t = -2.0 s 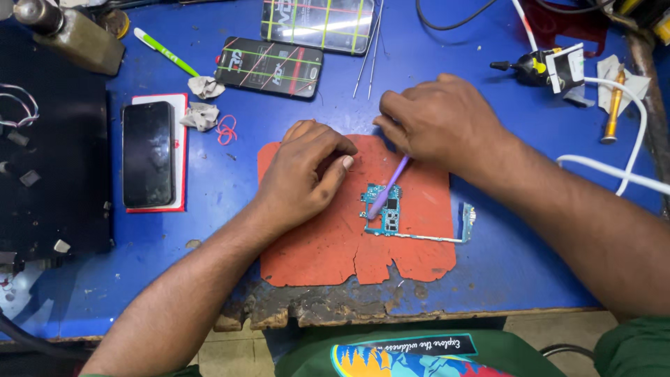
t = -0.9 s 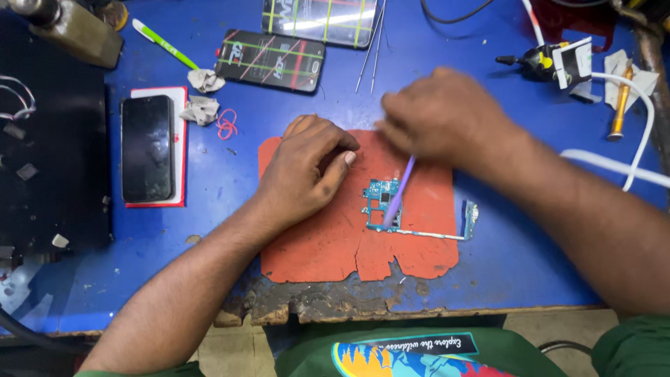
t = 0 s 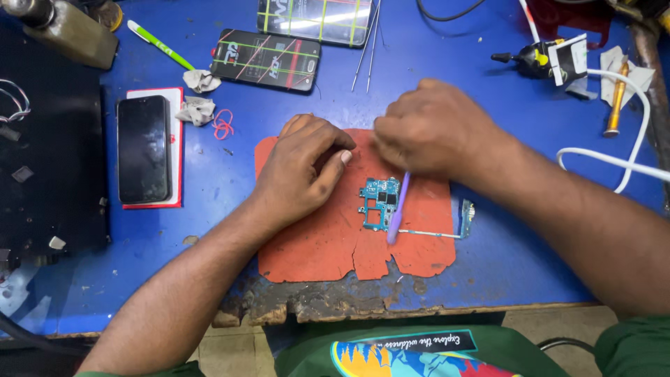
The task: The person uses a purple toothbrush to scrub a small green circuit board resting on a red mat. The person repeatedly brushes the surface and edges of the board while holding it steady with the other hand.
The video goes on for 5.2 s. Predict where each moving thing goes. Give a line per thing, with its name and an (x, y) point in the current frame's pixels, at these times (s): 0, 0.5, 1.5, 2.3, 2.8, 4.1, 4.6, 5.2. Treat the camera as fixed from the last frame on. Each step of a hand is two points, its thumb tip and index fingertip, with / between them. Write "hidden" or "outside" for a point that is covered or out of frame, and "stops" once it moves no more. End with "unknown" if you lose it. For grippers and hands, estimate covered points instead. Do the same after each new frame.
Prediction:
purple toothbrush: (403, 195) (406, 163) (403, 155) (384, 171) (392, 160) (389, 165) (397, 165) (408, 158)
right hand: (387, 140)/(405, 135) (389, 114)/(410, 111) (389, 105)/(410, 106) (383, 111)/(403, 110) (380, 110)/(403, 111) (384, 108)/(402, 108) (388, 107)/(407, 107) (389, 111)/(411, 110)

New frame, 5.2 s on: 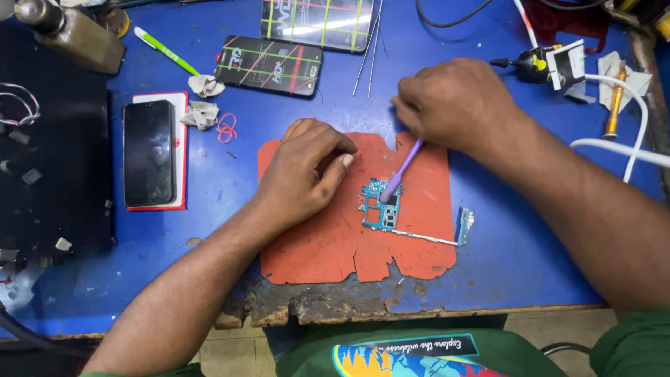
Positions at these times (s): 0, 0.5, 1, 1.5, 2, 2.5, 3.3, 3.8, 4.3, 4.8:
purple toothbrush: (408, 160) (398, 191) (405, 182) (406, 189) (412, 170) (396, 190) (402, 184) (410, 168) (391, 173) (401, 164)
right hand: (389, 114)/(411, 113) (383, 136)/(404, 131) (386, 140)/(404, 135) (394, 136)/(415, 132) (398, 125)/(425, 123) (386, 156)/(412, 141) (397, 147)/(418, 138) (415, 166)/(430, 136) (411, 162)/(424, 133) (408, 164)/(426, 132)

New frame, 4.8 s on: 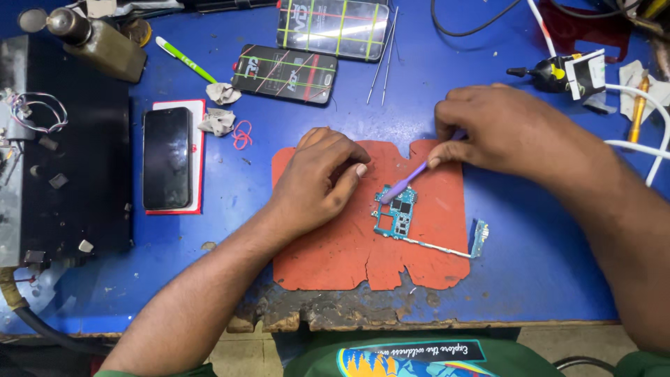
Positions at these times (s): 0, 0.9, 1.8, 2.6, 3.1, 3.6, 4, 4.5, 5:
purple toothbrush: (418, 172) (411, 206) (432, 175) (432, 173) (418, 192) (416, 198) (419, 193) (429, 181) (416, 199)
right hand: (426, 173)/(444, 140) (425, 191)/(438, 167) (438, 172)/(457, 144) (435, 167)/(449, 141) (435, 179)/(439, 158) (436, 182)/(442, 162) (427, 182)/(437, 160) (435, 171)/(454, 150) (438, 183)/(442, 163)

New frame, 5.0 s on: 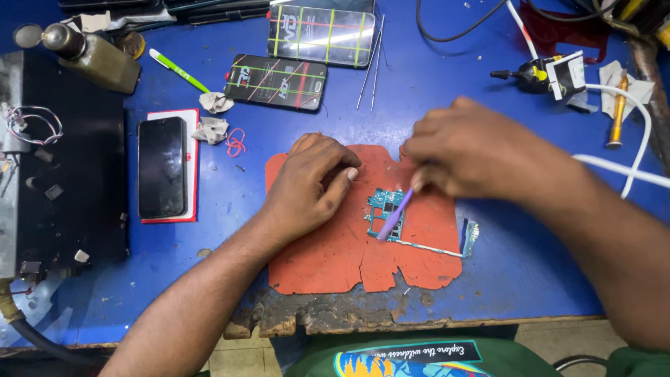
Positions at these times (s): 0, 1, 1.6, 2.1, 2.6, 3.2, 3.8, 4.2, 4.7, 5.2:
purple toothbrush: (405, 200) (407, 185) (399, 179) (401, 179) (398, 181) (417, 169) (417, 175) (409, 188) (405, 200) (405, 203)
left hand: (351, 173)/(351, 168) (351, 175)/(351, 169) (350, 173)/(350, 169) (351, 174)/(351, 168) (349, 173)/(350, 168) (366, 204)/(366, 173) (369, 232)/(374, 177) (366, 234)/(375, 180) stops
right hand: (426, 184)/(429, 164) (423, 172)/(434, 150) (418, 167)/(428, 146) (415, 173)/(427, 150) (417, 169)/(429, 146) (433, 153)/(446, 130) (434, 169)/(436, 144) (419, 182)/(419, 159) (427, 190)/(417, 173) (428, 192)/(426, 176)

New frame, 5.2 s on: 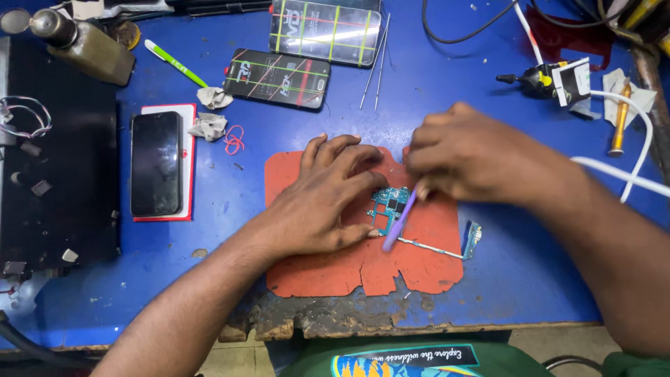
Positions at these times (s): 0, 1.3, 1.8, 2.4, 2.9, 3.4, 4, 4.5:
purple toothbrush: (408, 205) (426, 169) (409, 198) (428, 170) (407, 189) (421, 165) (420, 186) (428, 172)
right hand: (432, 195)/(430, 178) (438, 162)/(436, 141) (435, 183)/(430, 166) (435, 165)/(435, 146) (431, 171)/(425, 157) (434, 161)/(434, 141) (433, 181)/(433, 159) (441, 169)/(441, 146)

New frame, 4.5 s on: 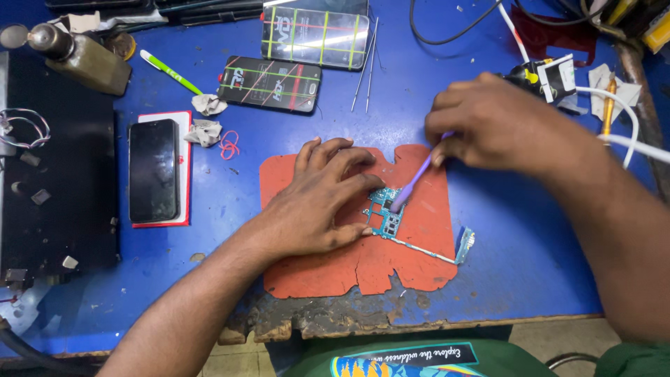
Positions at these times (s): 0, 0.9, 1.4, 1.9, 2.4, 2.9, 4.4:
purple toothbrush: (420, 173) (400, 207) (419, 184) (412, 188) stops
left hand: (361, 235)/(378, 184) (362, 234)/(376, 181) (362, 235)/(377, 183) (363, 237)/(379, 186) (384, 232)/(398, 238) outside (238, 375)/(252, 360)
right hand: (432, 170)/(432, 147) (425, 186)/(417, 177) (425, 178)/(427, 160) (432, 171)/(431, 156) (422, 181)/(430, 163) (417, 177)/(424, 160) (425, 173)/(424, 156)

